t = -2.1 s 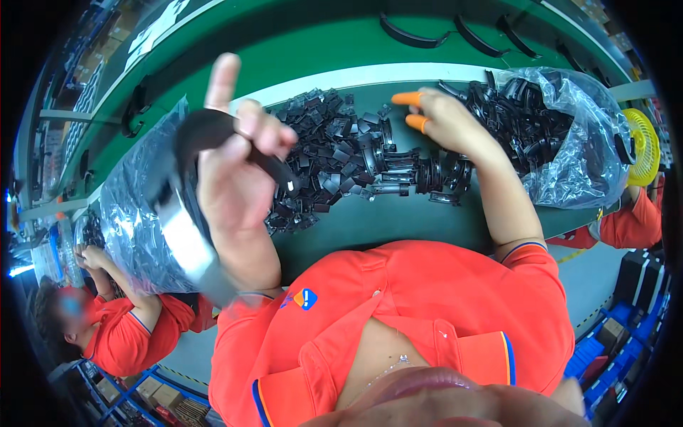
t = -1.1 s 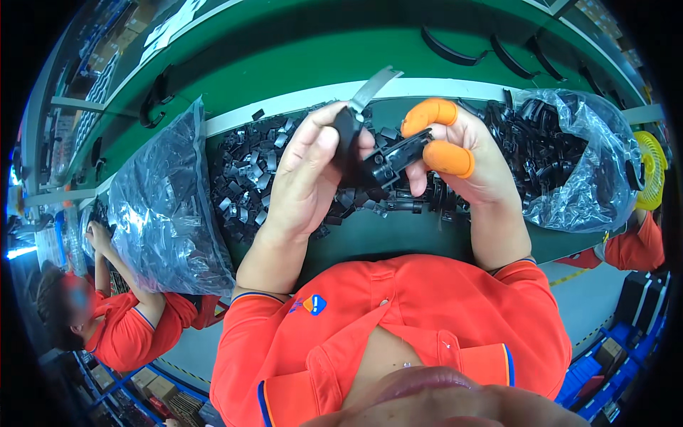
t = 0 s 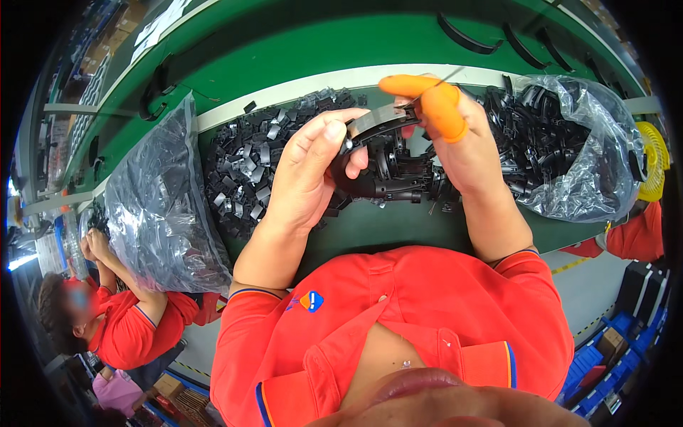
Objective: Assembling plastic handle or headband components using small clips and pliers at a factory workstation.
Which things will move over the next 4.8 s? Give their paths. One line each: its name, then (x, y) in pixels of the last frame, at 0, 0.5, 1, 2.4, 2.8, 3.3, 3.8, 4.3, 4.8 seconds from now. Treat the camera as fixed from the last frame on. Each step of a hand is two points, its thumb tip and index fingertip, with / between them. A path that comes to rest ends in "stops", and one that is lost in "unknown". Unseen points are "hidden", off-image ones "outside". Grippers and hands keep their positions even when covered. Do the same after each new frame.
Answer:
black headband with metal ends and wire: (344, 179) (340, 183) (362, 159) (364, 190) (298, 158) (268, 159) (350, 154) (369, 158) (379, 163)
curved black plastic slider piece: (382, 128) (382, 127) (381, 128) (396, 157) (275, 73) (206, 75) (374, 108) (396, 115) (402, 133)
small black plastic clip: hidden hidden hidden hidden hidden hidden (401, 140) (397, 157) hidden
left hand: (335, 121)/(368, 118) (331, 120)/(362, 114) (332, 130)/(356, 121) (375, 180)/(401, 159) (254, 125)/(297, 92) (192, 127)/(220, 81) (380, 149)/(374, 117) (396, 166)/(391, 132) (397, 177)/(404, 146)
right hand: (412, 107)/(393, 88) (422, 103)/(408, 91) (433, 97)/(388, 107) (409, 117)/(389, 127) (434, 86)/(417, 79) (419, 101)/(412, 92) (417, 141)/(418, 119) (407, 151)/(411, 119) (398, 156)/(385, 126)

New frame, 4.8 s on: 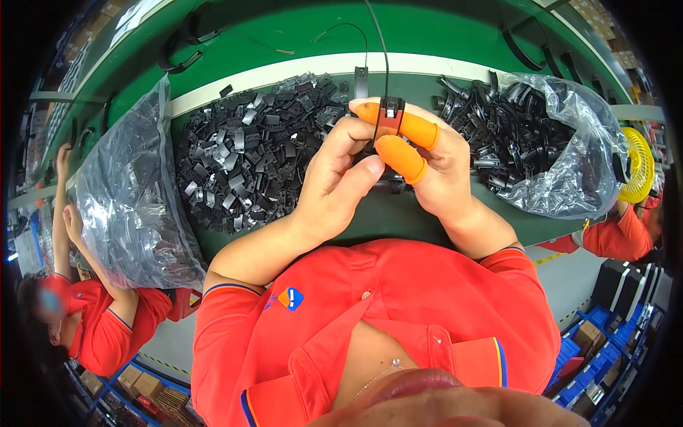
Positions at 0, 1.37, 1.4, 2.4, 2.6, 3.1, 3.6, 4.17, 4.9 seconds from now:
black headband with metal ends and wire: (365, 149) (357, 144) (354, 145) (303, 154) (321, 122) (468, 29) (531, 61) stops
black headband with metal ends and wire: (190, 30) (190, 30) (190, 30) (190, 30) (190, 30) (190, 30) outside (266, 23) (308, 151)
curved black plastic slider piece: (390, 120) (389, 183) (389, 186) (329, 125) (348, 75) (438, 31) (508, 53) stops
curved black plastic slider piece: hidden hidden hidden hidden hidden hidden hidden (419, 122) (424, 137)
left hand: (383, 166)/(390, 133) (415, 223)/(412, 178) (415, 218)/(413, 176) (391, 170)/(393, 138) (388, 165)/(384, 102) (340, 86)/(340, 62) outside outside (286, 85)/(333, 86)
right hand: (383, 143)/(372, 111) (367, 191)/(352, 157) (368, 192)/(354, 160) (436, 127)/(388, 104) (447, 70)/(407, 57) (448, 37)/(452, 25) (458, 102)/(457, 88) (437, 139)/(431, 124) (443, 139)/(411, 106)

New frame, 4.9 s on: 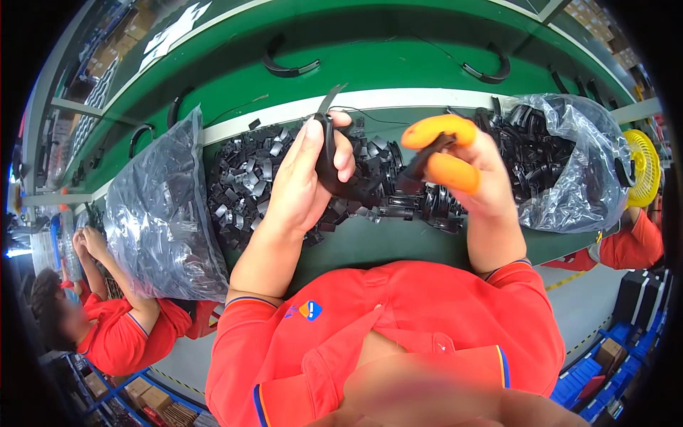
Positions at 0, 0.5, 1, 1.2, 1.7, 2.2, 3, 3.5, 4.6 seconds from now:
black headband with metal ends and wire: (329, 176) (347, 164) (351, 182) (352, 182) (355, 180) (348, 178) (345, 181) (358, 163) (341, 164)
curved black plastic slider piece: (423, 162) (394, 147) (387, 145) (389, 138) (384, 145) (378, 140) (383, 136) (380, 135) (390, 152)
left hand: (310, 121)/(349, 122) (322, 130)/(350, 121) (330, 133)/(360, 126) (333, 134)/(361, 125) (343, 137)/(365, 129) (332, 131)/(360, 130) (341, 127)/(366, 130) (340, 134)/(357, 128) (379, 161)/(372, 163)
right hand: (437, 163)/(411, 137) (412, 149)/(396, 135) (404, 140)/(393, 125) (403, 139)/(394, 121) (397, 137)/(386, 121) (420, 127)/(403, 107) (417, 124)/(407, 111) (416, 116)/(392, 123) (388, 152)/(380, 147)

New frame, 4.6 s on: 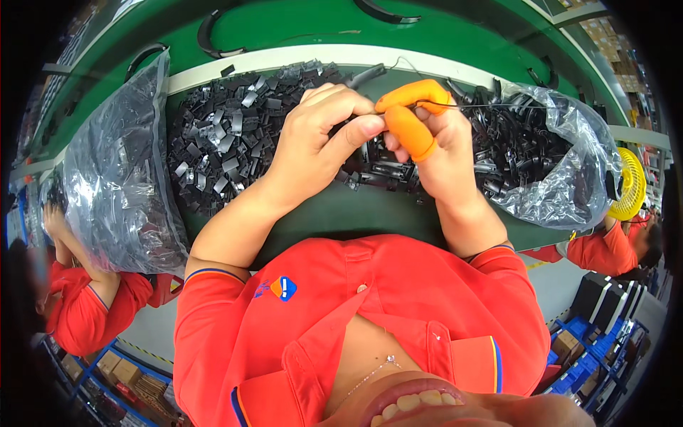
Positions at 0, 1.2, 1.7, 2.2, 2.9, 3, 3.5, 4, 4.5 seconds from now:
black headband with metal ends and wire: (347, 120) (357, 150) (366, 164) (357, 155) (265, 155) (266, 160) (267, 151) (256, 155) (266, 155)
curved black plastic slider piece: (393, 115) (386, 144) (404, 140) (378, 98) (198, 12) (199, 13) (203, 8) (191, 7) (198, 7)
left hand: (380, 124)/(368, 125) (366, 165)/(383, 128) (375, 159)/(400, 137) (346, 147)/(376, 123) (165, 97)/(194, 43) (165, 96)/(196, 40) (170, 93)/(198, 38) (162, 105)/(184, 41) (161, 103)/(193, 38)
right hand: (391, 114)/(380, 107) (407, 113)/(389, 118) (420, 106)/(405, 104) (465, 70)/(415, 63) (376, 102)/(378, 87) (380, 101)/(382, 88) (410, 101)/(399, 89) (402, 94)/(397, 83) (406, 97)/(406, 84)

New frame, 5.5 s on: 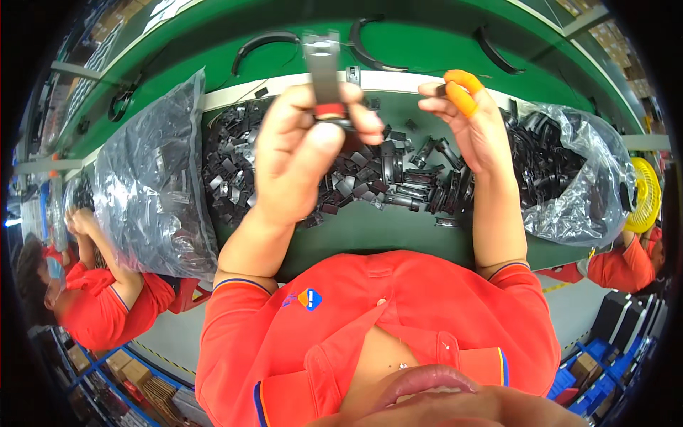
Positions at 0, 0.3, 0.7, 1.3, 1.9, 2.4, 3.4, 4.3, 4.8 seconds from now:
black headband with metal ends and wire: (336, 128) (370, 129) (386, 135) (411, 144) (398, 147) (396, 140) (468, 47) (560, 92) (560, 92)
black headband with metal ends and wire: (259, 39) (259, 39) (259, 39) (259, 39) (259, 39) (259, 39) (259, 39) (180, 18) (349, 164)
curved black plastic slider piece: (323, 73) (382, 80) (407, 90) (437, 111) (426, 120) (418, 168) (471, 28) (519, 68) (519, 68)
small black plastic clip: hidden (426, 129) (399, 135) (398, 144) (397, 152) (396, 193) hidden hidden hidden
left hand: (328, 125)/(346, 89) (384, 129)/(388, 103) (398, 145)/(393, 108) (408, 164)/(414, 135) (400, 156)/(405, 140) (423, 214)/(414, 178) (390, 57)/(395, 37) outside (359, 105)/(384, 98)
right hand: (456, 86)/(442, 76) (439, 123)/(434, 105) (418, 139)/(423, 116) (409, 137)/(397, 112) (395, 158)/(389, 121) (388, 192)/(385, 158) (458, 70)/(455, 49) (453, 158)/(459, 149) (495, 107)/(490, 98)

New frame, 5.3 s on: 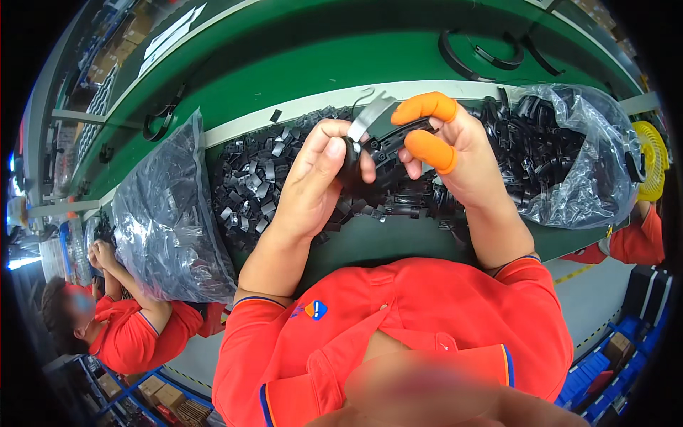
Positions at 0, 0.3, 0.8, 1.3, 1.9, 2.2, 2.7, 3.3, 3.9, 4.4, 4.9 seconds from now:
black headband with metal ends and wire: (354, 179) (352, 181) (360, 186) (349, 189) (352, 188) (361, 172) (352, 182) (361, 184) (363, 202) (290, 179) (304, 162)
curved black plastic slider piece: (397, 139) (396, 130) (391, 139) (384, 140) (386, 135) (380, 131) (384, 149) (389, 161) (398, 170) (231, 86) (260, 96)
left hand: (331, 135)/(360, 130) (326, 132)/(357, 126) (349, 139)/(372, 126) (336, 131)/(365, 130) (341, 134)/(365, 132) (334, 133)/(354, 127) (362, 147)/(370, 157) (378, 186)/(381, 152) (376, 195)/(402, 172) (210, 147)/(247, 107) (258, 153)/(282, 105)
right hand: (407, 134)/(397, 115) (406, 131)/(398, 110) (392, 142)/(389, 117) (421, 100)/(379, 95) (417, 111)/(403, 108) (421, 115)/(395, 111) (415, 128)/(382, 127) (399, 136)/(388, 135) (412, 133)/(395, 139) (445, 92)/(430, 91) (417, 120)/(410, 111)

